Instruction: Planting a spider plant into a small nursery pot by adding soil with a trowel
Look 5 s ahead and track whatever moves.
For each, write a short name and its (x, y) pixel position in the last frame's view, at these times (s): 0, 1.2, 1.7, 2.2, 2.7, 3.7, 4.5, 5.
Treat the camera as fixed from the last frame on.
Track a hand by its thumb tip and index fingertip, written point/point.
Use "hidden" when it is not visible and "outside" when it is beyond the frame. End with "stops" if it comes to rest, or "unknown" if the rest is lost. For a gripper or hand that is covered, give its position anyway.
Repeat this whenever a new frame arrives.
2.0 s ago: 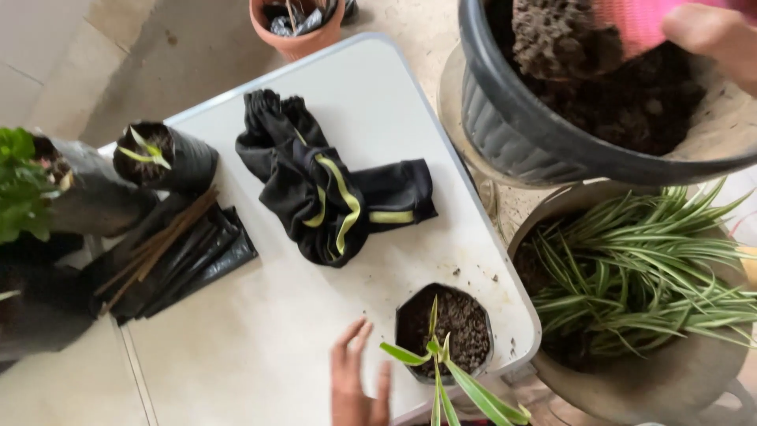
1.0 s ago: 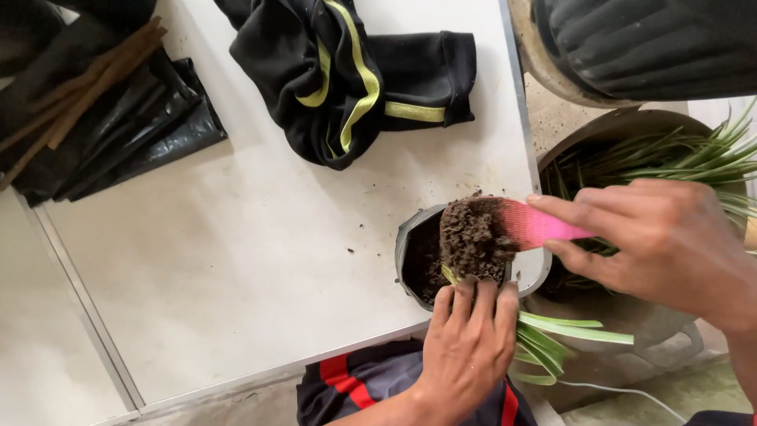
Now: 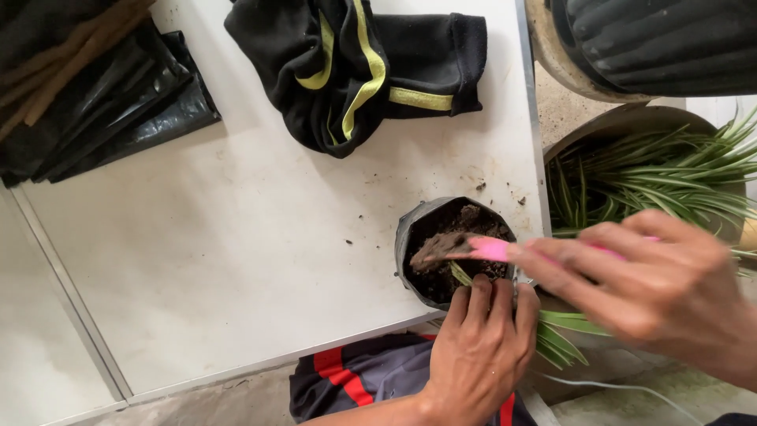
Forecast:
bright pink trowel: (487, 248) (542, 241) (503, 248) (483, 256) (506, 235) (534, 240) (571, 254) (534, 269)
small spider plant: (544, 329) (545, 351) (561, 362) (579, 377) (551, 349) (495, 288) (489, 280) (488, 246)
left hand: (520, 306)/(519, 296) (525, 324)/(524, 312) (539, 326)/(536, 331) (549, 348)/(556, 329) (555, 354)/(558, 332) (488, 308)/(517, 238) (440, 264)/(447, 262) (440, 251)/(450, 259)
right hand: (557, 258)/(517, 253) (572, 263)/(559, 215) (571, 258)/(539, 235) (549, 276)/(512, 244) (539, 246)/(550, 223) (570, 266)/(554, 223) (611, 278)/(600, 233) (566, 292)/(557, 245)

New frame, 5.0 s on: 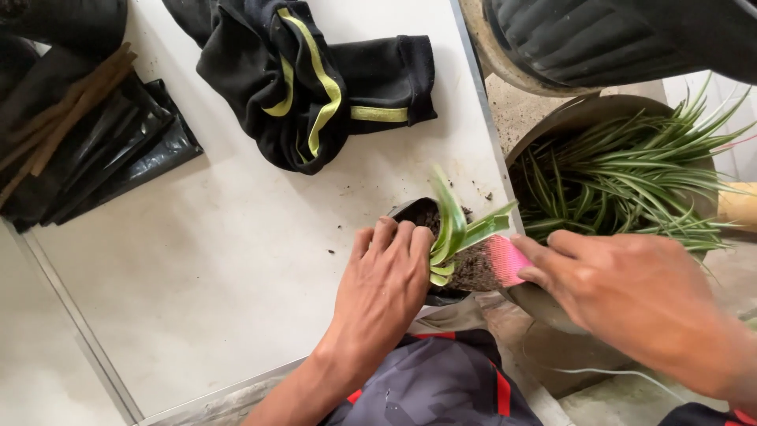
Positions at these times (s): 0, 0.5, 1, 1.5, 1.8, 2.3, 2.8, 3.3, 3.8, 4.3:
bright pink trowel: (499, 260) (476, 279) (491, 236) outside outside outside outside outside outside outside
small spider plant: (450, 243) (452, 225) (440, 244) (447, 278) stops
left hand: (408, 253)/(419, 259) (412, 257)/(423, 259) (455, 269)/(441, 274) unknown
right hand: (530, 279)/(518, 236) (511, 285)/(499, 252) (534, 234)/(513, 228) outside outside outside outside outside outside outside

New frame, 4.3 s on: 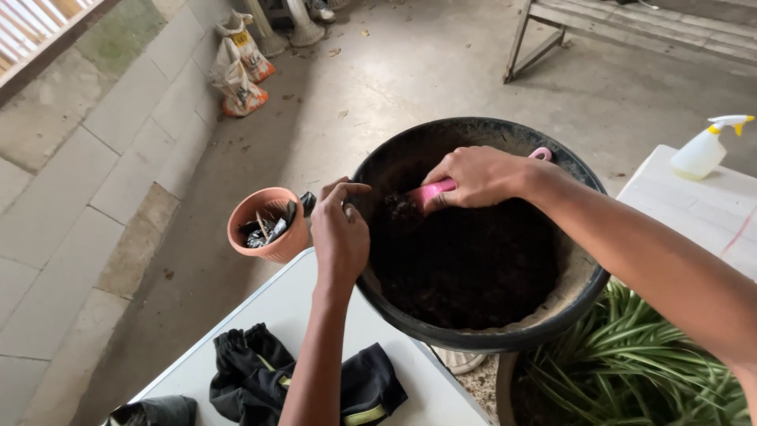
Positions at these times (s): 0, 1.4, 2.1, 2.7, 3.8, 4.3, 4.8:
bright pink trowel: (422, 199) (411, 205) (425, 181) outside outside outside outside
left hand: (345, 209)/(368, 190) (347, 219)/(370, 195) (320, 302)/(318, 277) outside outside outside outside
right hand: (417, 206)/(440, 205) (417, 215)/(418, 198) (433, 187)/(426, 180) outside/(515, 412) outside outside outside

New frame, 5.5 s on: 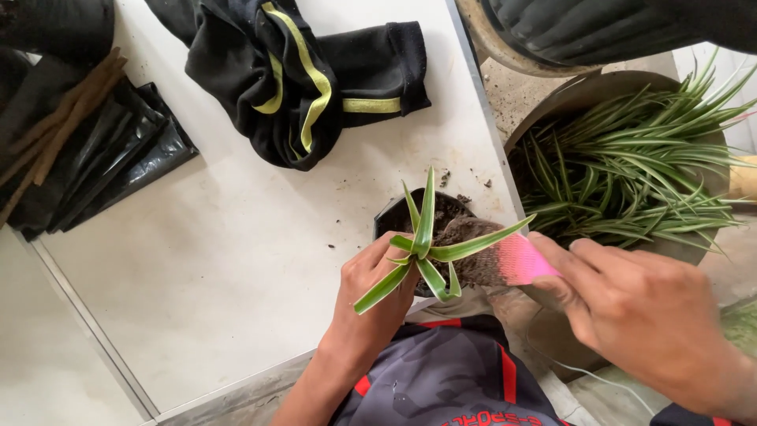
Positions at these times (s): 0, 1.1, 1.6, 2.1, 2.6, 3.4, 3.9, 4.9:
bright pink trowel: (511, 259) (499, 235) (492, 245) (472, 216) (482, 264) (469, 219) outside outside
small spider plant: (422, 251) (432, 271) (423, 270) (424, 276) (417, 259) (429, 292) (717, 326) hidden
left hand: (415, 248)/(418, 252) (424, 265)/(420, 247) (415, 260)/(422, 255) (421, 258)/(432, 252) (394, 264)/(424, 245) (441, 282)/(431, 275) unknown
right hand: (545, 278)/(532, 235) (521, 250)/(555, 244) (522, 261)/(521, 226) (523, 220)/(491, 199) (510, 274)/(503, 254) (501, 225)/(483, 189) outside outside

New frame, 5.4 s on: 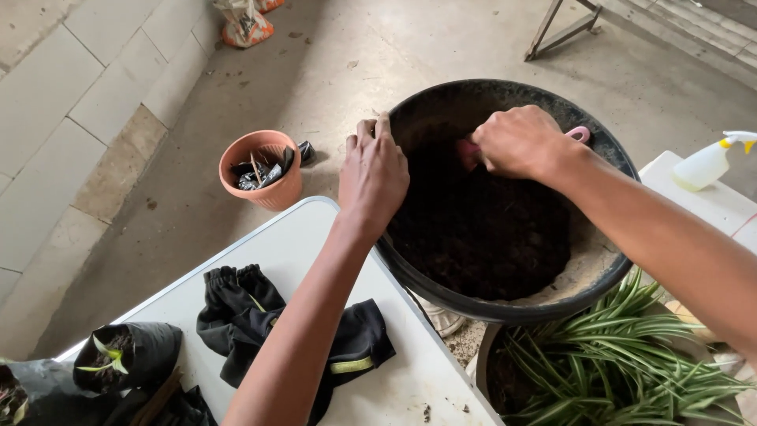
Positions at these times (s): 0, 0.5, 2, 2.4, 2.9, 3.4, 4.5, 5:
bright pink trowel: (468, 154) (458, 175) (438, 179) (438, 176) (439, 175) (439, 182) (449, 164) (517, 185)
left hand: (395, 154)/(383, 119) (392, 155)/(383, 122) (400, 142)/(383, 121) (400, 143)/(383, 119) (394, 141)/(382, 120) (394, 145)/(384, 124) (371, 152)/(367, 112) outside/(325, 406)
right hand: (487, 152)/(494, 151) (475, 176)/(486, 176) (442, 193)/(432, 178) (447, 187)/(433, 173) (447, 182)/(441, 174) (441, 191)/(438, 181) (453, 177)/(441, 157) (533, 210)/(520, 166)

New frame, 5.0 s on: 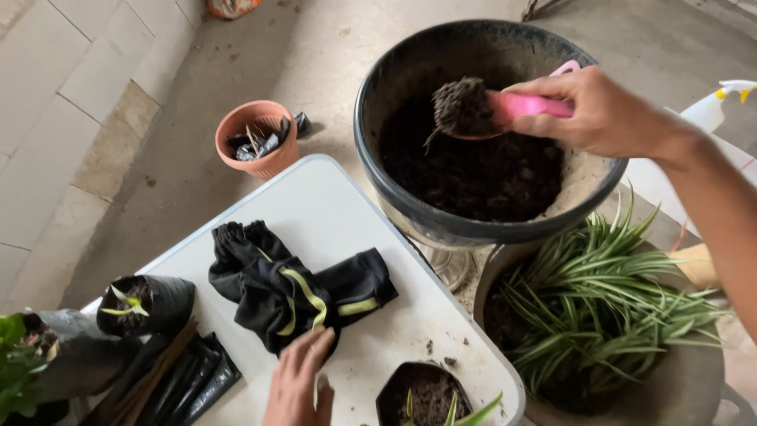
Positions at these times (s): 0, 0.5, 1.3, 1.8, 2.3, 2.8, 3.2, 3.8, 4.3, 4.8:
bright pink trowel: (503, 110) (579, 240) (454, 372) (441, 382) (441, 380) (442, 378) (449, 383) (455, 396) (431, 396) (420, 406)
small spider plant: (447, 415) outside outside outside outside outside outside outside outside outside
left hand: (320, 380)/(331, 332) outside/(416, 389) outside outside (423, 422)/(409, 418) outside outside outside outside outside
right hand: (517, 129)/(505, 93) (601, 288)/(570, 253) (472, 393)/(459, 356) (474, 390)/(454, 384) (465, 391)/(464, 390) (468, 389)/(452, 381) (471, 397)/(461, 379) (488, 404)/(463, 366) (459, 402)/(433, 361) (470, 392)/(419, 375)

